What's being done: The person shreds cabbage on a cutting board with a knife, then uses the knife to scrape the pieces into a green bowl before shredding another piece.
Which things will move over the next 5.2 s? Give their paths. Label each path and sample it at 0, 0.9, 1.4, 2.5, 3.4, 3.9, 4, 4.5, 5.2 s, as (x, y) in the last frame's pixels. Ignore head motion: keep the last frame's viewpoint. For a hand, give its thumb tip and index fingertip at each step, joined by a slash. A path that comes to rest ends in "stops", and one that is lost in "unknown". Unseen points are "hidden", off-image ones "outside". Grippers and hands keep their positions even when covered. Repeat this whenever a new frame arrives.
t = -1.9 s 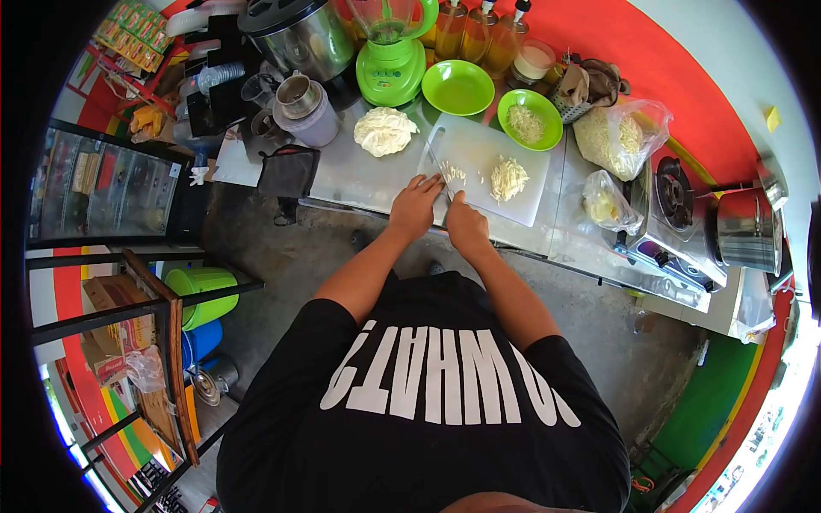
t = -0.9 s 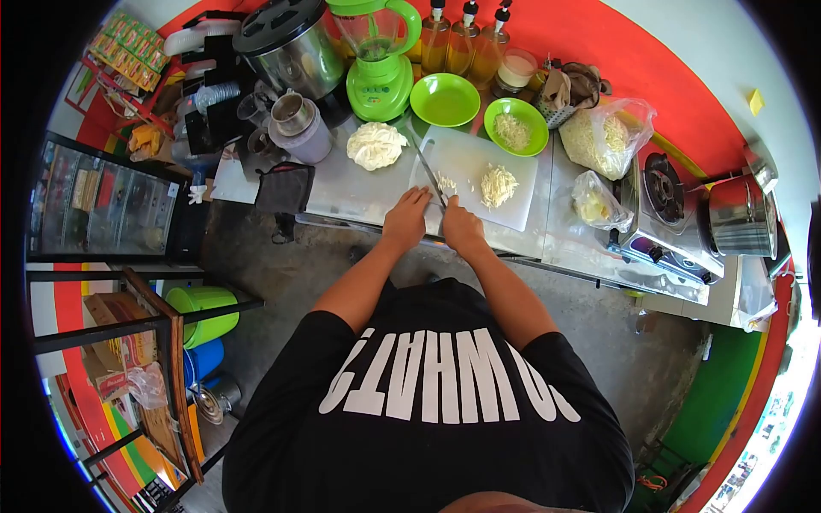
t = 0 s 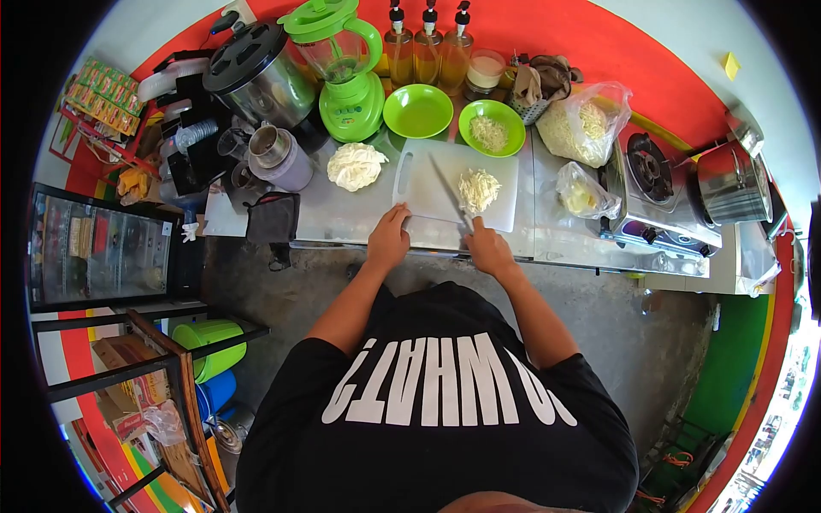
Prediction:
kitchen knife: (450, 192) (495, 193) (504, 193) (489, 200) (504, 199) (502, 179) (509, 173) (505, 159) (492, 141)
white plastic cutting board: (455, 185) (455, 185) (460, 186) (426, 199) (417, 151) (427, 137) (430, 136) (451, 137) (456, 133)
pile of shredded cabbage: (478, 190) (481, 189) (483, 189) (453, 198) (451, 139) (458, 126) (461, 124) (479, 124) (490, 122)
left hand: (400, 230)/(408, 216) (395, 208)/(380, 187) (404, 200)/(398, 202) (380, 227)/(388, 220) (385, 192)/(393, 184) (403, 176)/(404, 169) (408, 178)/(410, 169) (428, 179)/(427, 170) (436, 171)/(436, 164)
right hand: (467, 237)/(476, 230) (513, 227)/(518, 219) (517, 226)/(522, 207) (506, 231)/(504, 220) (525, 239)/(530, 235) (536, 209)/(537, 199) (543, 202)/(543, 192) (542, 186)/(540, 177) (527, 169)/(525, 162)

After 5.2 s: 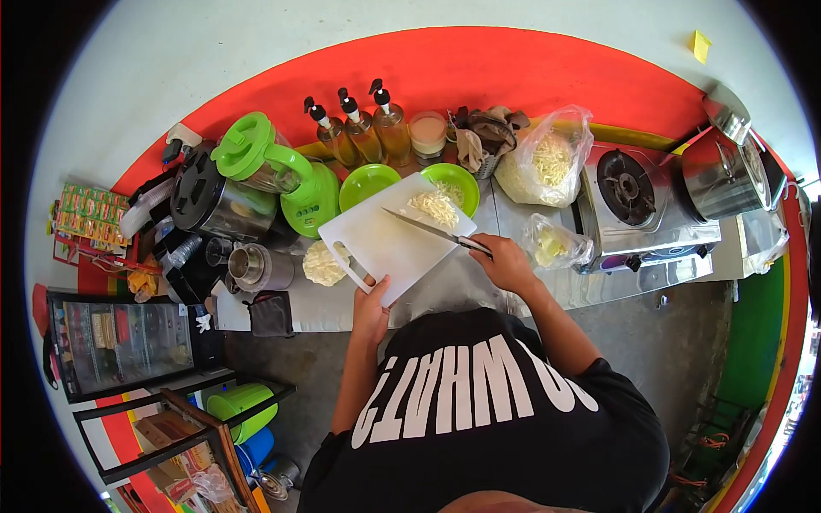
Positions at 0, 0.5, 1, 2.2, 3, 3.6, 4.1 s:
kitchen knife: (436, 231) (444, 234) (465, 236) (456, 212) (441, 223) (479, 228) (483, 238)
white plastic cutting board: (396, 236) (393, 237) (380, 235) (379, 240) (389, 252) (405, 257) (394, 265)
left hand: (386, 277)/(388, 265) (379, 278)/(381, 265) (368, 277)/(367, 266) (377, 283)/(377, 269) (398, 299)/(394, 284) (410, 298)/(404, 283) (374, 315)/(375, 298)
right hand: (475, 252)/(473, 243) (485, 254)/(481, 244) (500, 256)/(499, 246) (476, 237)/(477, 236) (475, 245)/(472, 243) (502, 252)/(502, 252) (508, 264)/(505, 267)

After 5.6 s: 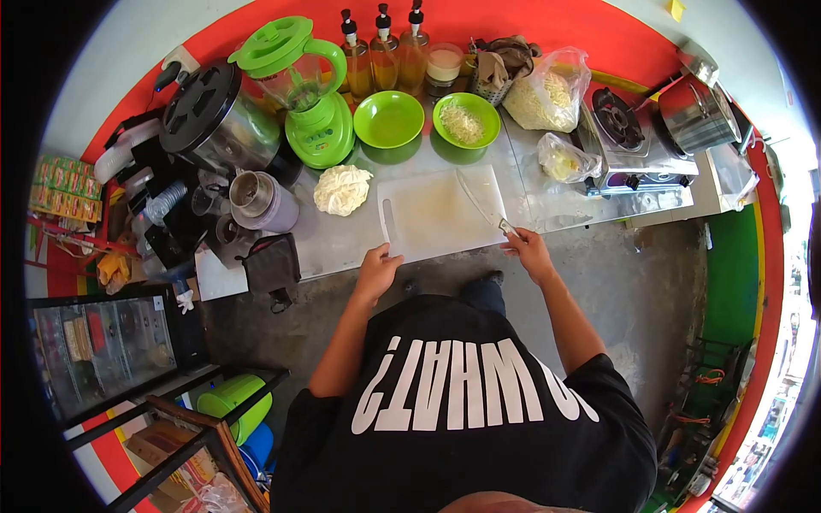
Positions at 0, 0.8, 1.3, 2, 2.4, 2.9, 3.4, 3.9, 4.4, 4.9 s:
kitchen knife: (486, 209) (491, 213) (487, 205) (477, 197) (474, 195) (468, 194) (462, 201) (461, 204) (458, 196) (458, 194)
small cabbage piece: hidden hidden hidden (438, 199) (436, 197) (427, 205) (422, 209) stops
left hand: (402, 259)/(397, 249) (343, 188)/(339, 166) (341, 195)/(339, 183) (431, 207)/(436, 194) (441, 210)/(452, 196) (440, 217)/(454, 201) stops
right hand: (508, 233)/(503, 234) (508, 252)/(508, 246) (497, 244)/(498, 239) (494, 233)/(501, 223) (494, 232)/(498, 226) (484, 232)/(487, 226) (474, 243)/(478, 234) (469, 245)/(475, 237) (468, 239)/(475, 227) (470, 238)/(473, 227)

